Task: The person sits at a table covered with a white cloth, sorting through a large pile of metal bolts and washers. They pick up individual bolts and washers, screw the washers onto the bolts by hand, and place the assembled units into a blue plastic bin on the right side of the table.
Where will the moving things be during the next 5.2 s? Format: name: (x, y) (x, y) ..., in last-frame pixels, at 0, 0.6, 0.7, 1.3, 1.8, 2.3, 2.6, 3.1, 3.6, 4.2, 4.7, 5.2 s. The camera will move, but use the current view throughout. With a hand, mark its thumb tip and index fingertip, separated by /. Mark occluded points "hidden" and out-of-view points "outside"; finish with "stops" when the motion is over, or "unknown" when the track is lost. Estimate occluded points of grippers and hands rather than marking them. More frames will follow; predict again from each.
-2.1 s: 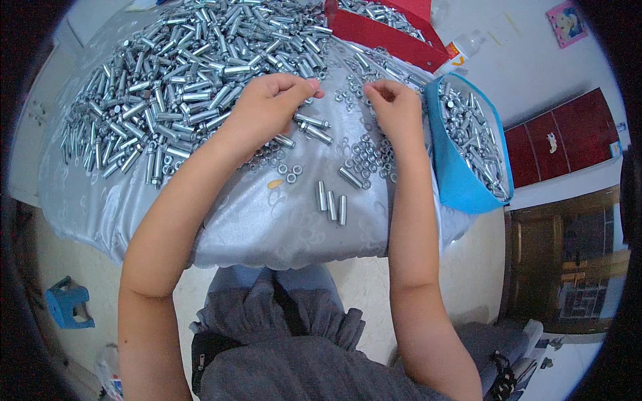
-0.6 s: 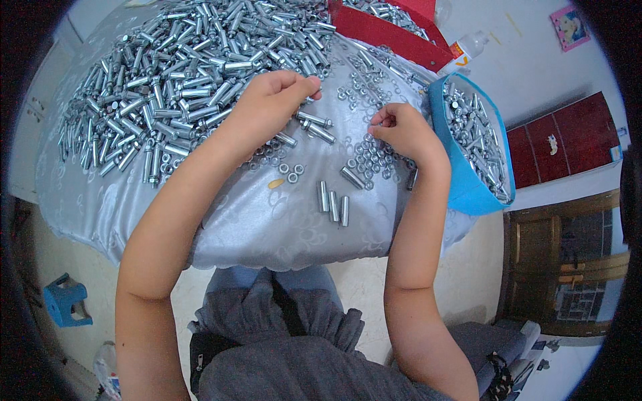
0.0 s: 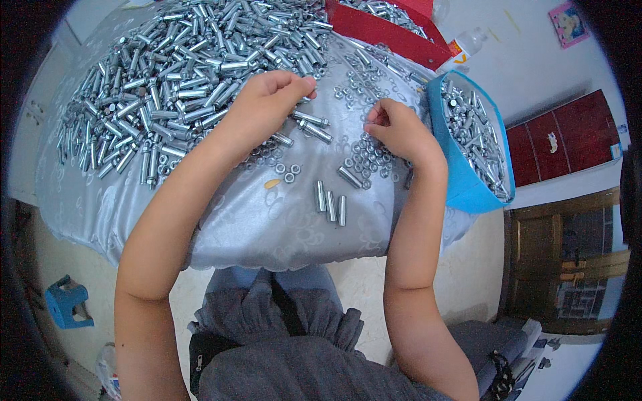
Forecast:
steel expansion bolt with sleeve: (301, 93) (301, 90) (301, 90) (303, 95) (315, 105) (300, 105) (297, 103) (304, 100) (297, 94) (288, 88) (293, 92) hidden
flat steel washer: (367, 124) (347, 110) (345, 110) (338, 103) (329, 99) (324, 100) (321, 95) (319, 96) hidden hidden hidden hidden
small spring washer: hidden hidden hidden hidden hidden hidden hidden hidden hidden hidden (372, 115) (328, 105)
left hand: (314, 82)/(312, 102) (312, 79)/(311, 99) (313, 79)/(312, 99) (317, 84)/(315, 102) (321, 93)/(323, 109) (317, 85)/(316, 108) (312, 82)/(315, 107) (320, 67)/(316, 105) (333, 77)/(327, 105) (301, 70)/(304, 92) (305, 78)/(306, 98) (318, 91)/(317, 110)
right hand: (369, 129)/(376, 122) (350, 114)/(362, 102) (347, 115)/(357, 104) (343, 103)/(340, 95) (336, 95)/(334, 85) (330, 97)/(330, 87) (328, 95)/(327, 91) (324, 100)/(323, 87) (334, 92)/(332, 79) (379, 128)/(381, 117) (376, 120)/(381, 114) (336, 105)/(332, 101)

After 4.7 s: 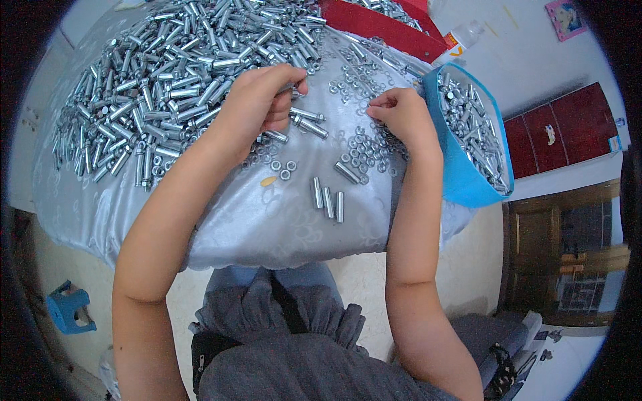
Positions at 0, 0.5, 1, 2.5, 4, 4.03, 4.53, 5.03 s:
steel expansion bolt with sleeve: (287, 87) hidden hidden hidden (299, 97) (299, 97) (297, 93) (299, 92)
small spring washer: (368, 109) (323, 100) (325, 95) hidden (313, 92) stops
left hand: (299, 73)/(300, 93) (312, 86)/(311, 105) (317, 90)/(315, 112) (314, 90)/(313, 112) (307, 83)/(312, 105) (307, 82)/(312, 105) (302, 67)/(306, 88) (304, 64)/(301, 88)
right hand: (373, 114)/(377, 108) (331, 100)/(327, 96) (331, 96)/(327, 95) (336, 99)/(332, 94) (320, 96)/(319, 86) (319, 98)/(318, 87) (315, 94)/(315, 96) (316, 111)/(318, 92)

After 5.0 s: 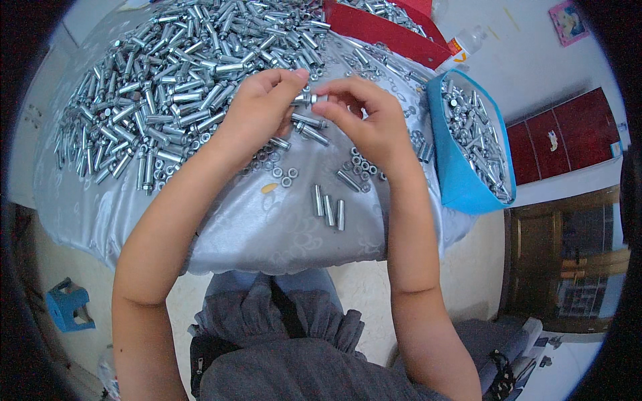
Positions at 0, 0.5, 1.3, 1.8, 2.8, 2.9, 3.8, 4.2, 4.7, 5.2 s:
steel sleeve tube: (348, 180) (348, 180) (348, 180) (348, 180) (348, 180) (348, 180) (325, 150) (321, 133) (323, 125) (324, 118)
threaded steel bolt: hidden hidden hidden hidden hidden hidden hidden hidden (206, 46) (226, 20)
left hand: (305, 70)/(303, 94) (309, 76)/(307, 99) (301, 78)/(309, 98) (306, 80)/(304, 92) (243, 25)/(200, 24) (222, 21)/(190, 21) (199, 68)/(205, 43) (195, 57)/(201, 43) (208, 49)/(202, 48) (232, 27)/(225, 23)
right hand: (318, 118)/(320, 99) (316, 125)/(321, 105) (309, 113)/(314, 105) (318, 103)/(316, 133) (360, 81)/(370, 104) (340, 132)/(361, 135) (331, 160)/(337, 153) (323, 142)/(325, 135) (323, 136)/(325, 129) (321, 131)/(324, 123)

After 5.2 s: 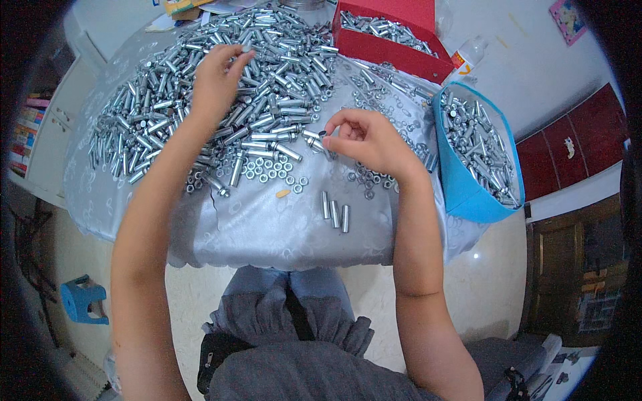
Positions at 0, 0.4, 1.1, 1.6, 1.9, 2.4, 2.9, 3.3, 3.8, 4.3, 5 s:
steel sleeve tube: (329, 133) (329, 133) (342, 106) (331, 105) (342, 110) (330, 107) (306, 106) (284, 105) (290, 109) hidden hidden
threaded steel bolt: (246, 49) (307, 86) (319, 107) (315, 98) (337, 109) (328, 108) (310, 104) (294, 101) (299, 105) (302, 110) (308, 119)
flat steel washer: hidden hidden hidden hidden hidden hidden hidden hidden hidden (385, 137) (357, 124)
left hand: (252, 56)/(245, 52) (305, 85)/(304, 74) (308, 88)/(309, 90) (305, 86)/(307, 84) (327, 111)/(328, 105) (323, 107)/(327, 102) (328, 101)/(325, 123) (302, 90)/(304, 104) (306, 92)/(306, 107) (311, 96)/(310, 111) (324, 105)/(319, 119)
right hand: (328, 145)/(332, 138) (333, 135)/(333, 130) (351, 107)/(352, 93) (345, 108)/(343, 98) (341, 109)/(340, 98) (344, 105)/(344, 99) (331, 117)/(334, 111) (373, 130)/(379, 125) (388, 144)/(396, 133) (390, 141)/(397, 136) (359, 127)/(365, 129)

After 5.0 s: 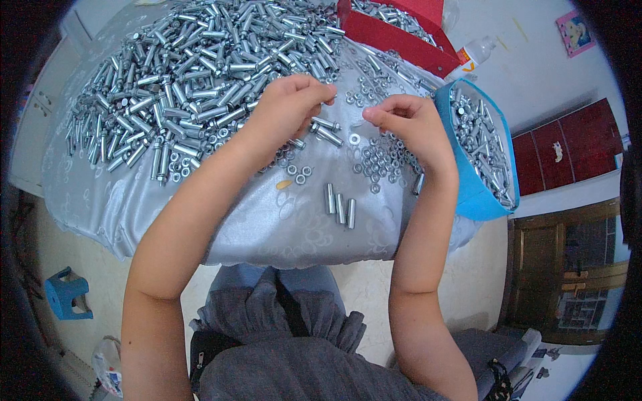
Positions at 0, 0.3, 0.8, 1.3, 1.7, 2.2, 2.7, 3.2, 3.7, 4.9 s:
threaded steel bolt: (317, 103) (320, 108) (325, 116) (320, 110) hidden hidden hidden (321, 111) hidden hidden
flat steel washer: (366, 111) (345, 110) (340, 112) (327, 107) hidden hidden hidden hidden hidden hidden
small spring washer: hidden hidden hidden hidden hidden (370, 137) (346, 110) (337, 107) (342, 110) hidden
left hand: (335, 89)/(327, 104) (345, 103)/(337, 118) (338, 98)/(329, 115) (337, 85)/(329, 108) (345, 86)/(334, 117) (340, 95)/(334, 114) (345, 95)/(341, 119) (337, 91)/(335, 117) (344, 97)/(334, 119) (339, 100)/(334, 122)
right hand: (369, 116)/(373, 118) (346, 116)/(349, 120) (341, 113)/(347, 111) (331, 107)/(331, 103) (340, 108)/(342, 106) (374, 142)/(382, 139) (353, 106)/(350, 104) (346, 106)/(342, 100) (350, 112)/(345, 102) (357, 112)/(359, 106)

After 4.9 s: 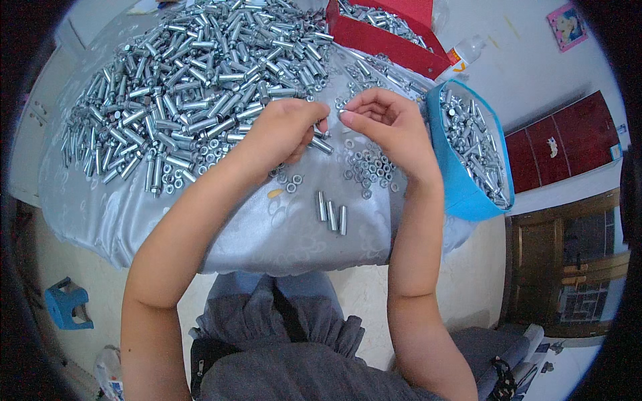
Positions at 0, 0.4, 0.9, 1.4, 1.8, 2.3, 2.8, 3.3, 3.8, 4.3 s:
steel sleeve tube: hidden hidden (306, 132) (302, 122) (299, 115) (301, 111) (304, 116) (307, 119) (308, 119) (310, 125)
threaded steel bolt: hidden (315, 125) (313, 131) (306, 119) (305, 114) (306, 111) (309, 116) (311, 118) (313, 119) (312, 125)
flat steel washer: hidden hidden (319, 130) (312, 118) (310, 113) (312, 110) (313, 115) (315, 118) (316, 119) hidden
small spring washer: hidden hidden (323, 129) (314, 118) (313, 112) (315, 110) (316, 114) (317, 118) (318, 119) hidden
steel hex nut: (341, 113) (328, 118) (332, 126) (318, 117) (318, 110) (318, 110) (321, 114) (322, 118) (321, 119) (317, 124)
left hand: (326, 107)/(322, 129) (324, 108)/(322, 132) (324, 111)/(321, 134) (315, 85)/(318, 114) (304, 81)/(310, 108) (305, 78)/(309, 105) (308, 79)/(310, 109) (310, 82)/(309, 113) (316, 84)/(314, 111) (317, 90)/(315, 117)
right hand: (345, 119)/(347, 113) (335, 120)/(332, 114) (338, 127)/(331, 124) (326, 120)/(320, 107) (319, 123)/(317, 103) (321, 127)/(325, 103) (325, 126)/(328, 105) (324, 137)/(329, 115) (325, 133)/(332, 115) (317, 125)/(323, 134)

